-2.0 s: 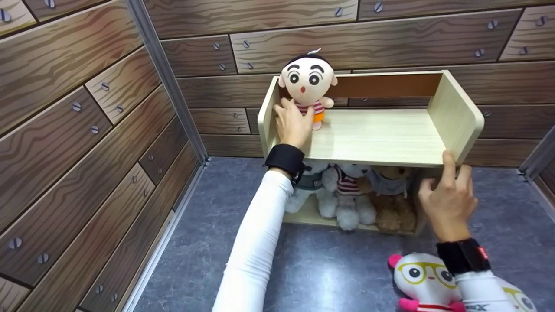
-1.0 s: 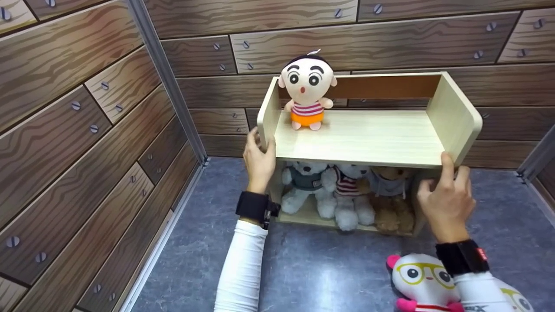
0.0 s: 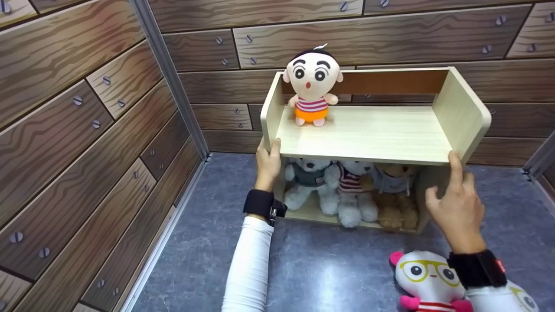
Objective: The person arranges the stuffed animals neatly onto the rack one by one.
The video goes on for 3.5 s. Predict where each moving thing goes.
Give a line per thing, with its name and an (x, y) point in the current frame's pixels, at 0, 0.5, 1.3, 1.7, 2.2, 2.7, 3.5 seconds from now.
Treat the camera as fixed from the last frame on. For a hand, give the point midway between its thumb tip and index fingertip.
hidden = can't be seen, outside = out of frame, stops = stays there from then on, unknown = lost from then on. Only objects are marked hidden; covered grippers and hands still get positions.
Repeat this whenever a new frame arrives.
left hand: (285, 142) (299, 120) (333, 94) (328, 91) (332, 90) (338, 92) (334, 94)

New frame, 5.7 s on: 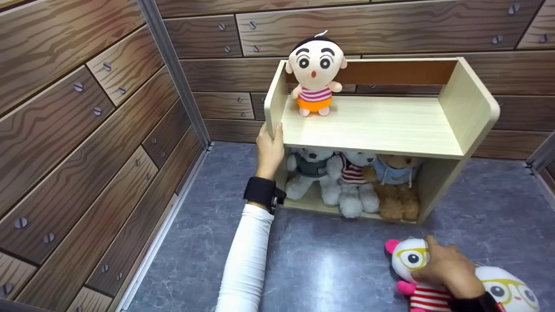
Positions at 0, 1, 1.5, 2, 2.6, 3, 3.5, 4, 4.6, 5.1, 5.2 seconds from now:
pink and white panda plush with yellow glasses: hidden (416, 121) (392, 85) (386, 77) (372, 75) stops

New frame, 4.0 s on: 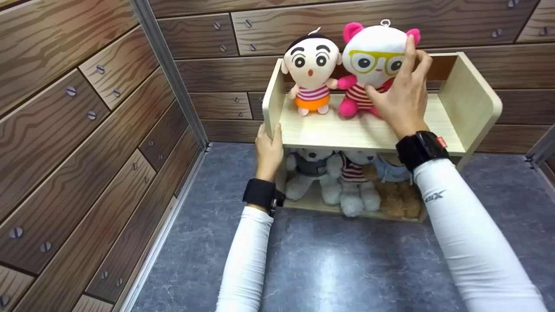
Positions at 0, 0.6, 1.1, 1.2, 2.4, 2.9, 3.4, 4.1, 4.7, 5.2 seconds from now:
pink and white panda plush with yellow glasses: (516, 302) (516, 302) (516, 302) (516, 302) hidden hidden (469, 279) (459, 177) (448, 89) (450, 85)
right hand: (393, 69) (405, 85) (399, 133) (398, 144) unknown

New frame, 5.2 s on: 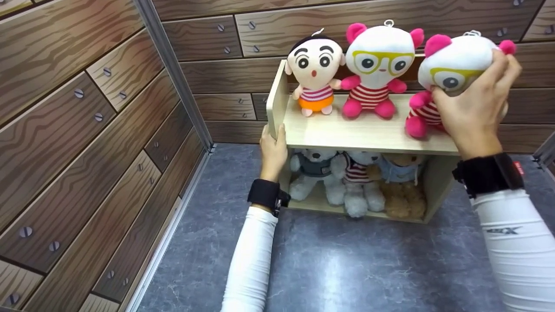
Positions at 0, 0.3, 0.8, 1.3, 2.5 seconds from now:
pink and white panda plush with yellow glasses: (454, 85) (451, 80) (445, 75) (442, 71) (442, 69)
right hand: (465, 75) (462, 70) (463, 64) (461, 61) (455, 78)

